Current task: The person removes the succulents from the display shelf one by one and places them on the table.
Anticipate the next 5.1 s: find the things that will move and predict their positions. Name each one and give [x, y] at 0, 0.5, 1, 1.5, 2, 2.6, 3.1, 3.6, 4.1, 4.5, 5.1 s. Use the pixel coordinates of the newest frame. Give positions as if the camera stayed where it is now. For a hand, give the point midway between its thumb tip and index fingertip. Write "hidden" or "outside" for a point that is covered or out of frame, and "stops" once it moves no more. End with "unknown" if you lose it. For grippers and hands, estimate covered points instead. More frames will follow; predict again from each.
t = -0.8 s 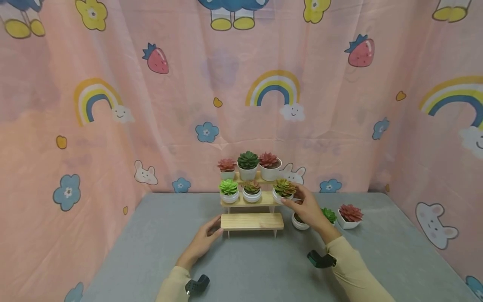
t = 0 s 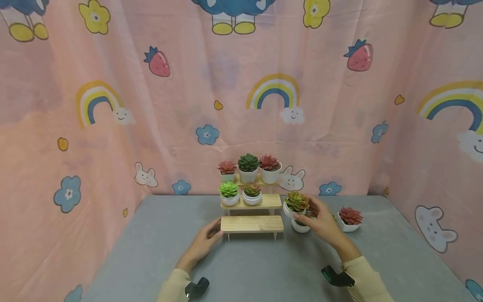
yellow-green succulent in white pot: [296, 205] [302, 207] [307, 211] [314, 214] [313, 220] [310, 230] [307, 237] [308, 240] stops
right hand: [301, 203] [305, 206] [312, 210] [319, 214] [320, 219] [317, 227] [314, 234] [313, 238] [314, 239] [312, 237] [315, 235]

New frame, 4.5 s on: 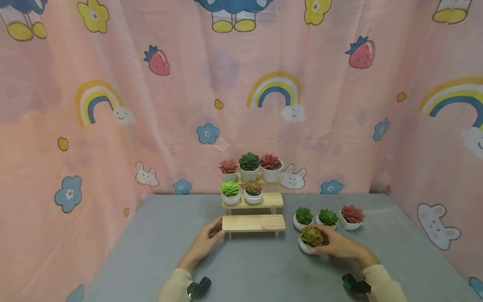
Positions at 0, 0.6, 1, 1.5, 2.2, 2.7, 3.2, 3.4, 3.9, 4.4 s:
right hand: [314, 235] [317, 233] [321, 228] [322, 218] [293, 206] [282, 195] [272, 190] [267, 188] [261, 187] [261, 190]

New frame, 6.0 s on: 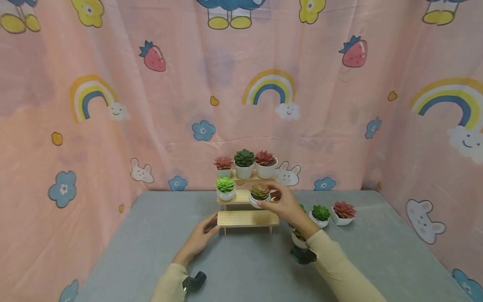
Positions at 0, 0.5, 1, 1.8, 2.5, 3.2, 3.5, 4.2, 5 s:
reddish-green succulent in white pot: [260, 196] [272, 199] [289, 206] [310, 208] [326, 215] [328, 231] [327, 234] stops
right hand: [265, 192] [277, 195] [295, 204] [313, 203] [329, 212] [332, 229] stops

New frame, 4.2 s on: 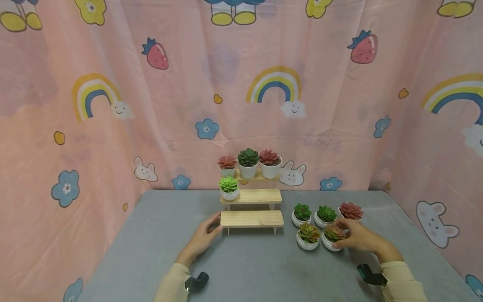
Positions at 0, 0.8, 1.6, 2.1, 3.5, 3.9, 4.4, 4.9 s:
right hand: [336, 234] [339, 231] [329, 214] [316, 213] [263, 200] [250, 191] [241, 186] [236, 187]

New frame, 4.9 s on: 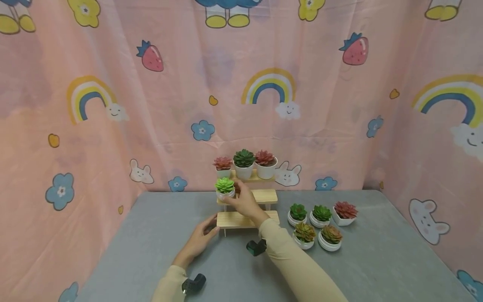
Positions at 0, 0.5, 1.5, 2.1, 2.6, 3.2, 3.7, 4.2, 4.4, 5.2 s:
bright lime succulent in white pot: [225, 189] [225, 188] [227, 195] [239, 200] [249, 208] [264, 210] [281, 210] [302, 208] [307, 209] [313, 208]
right hand: [232, 187] [232, 188] [235, 195] [245, 200] [257, 208] [270, 210] [288, 209] [307, 206] [311, 208] [318, 207]

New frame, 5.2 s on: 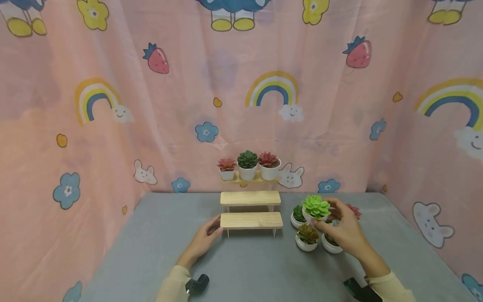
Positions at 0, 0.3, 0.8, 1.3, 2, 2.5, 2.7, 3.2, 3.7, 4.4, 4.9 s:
bright lime succulent in white pot: [316, 210] [318, 209] [327, 213] [338, 214] [354, 218] [358, 225] [359, 228] [360, 234] stops
right hand: [321, 208] [323, 208] [331, 210] [341, 211] [358, 216] [362, 223] [363, 226] [364, 232] [366, 234] [373, 220] [355, 209]

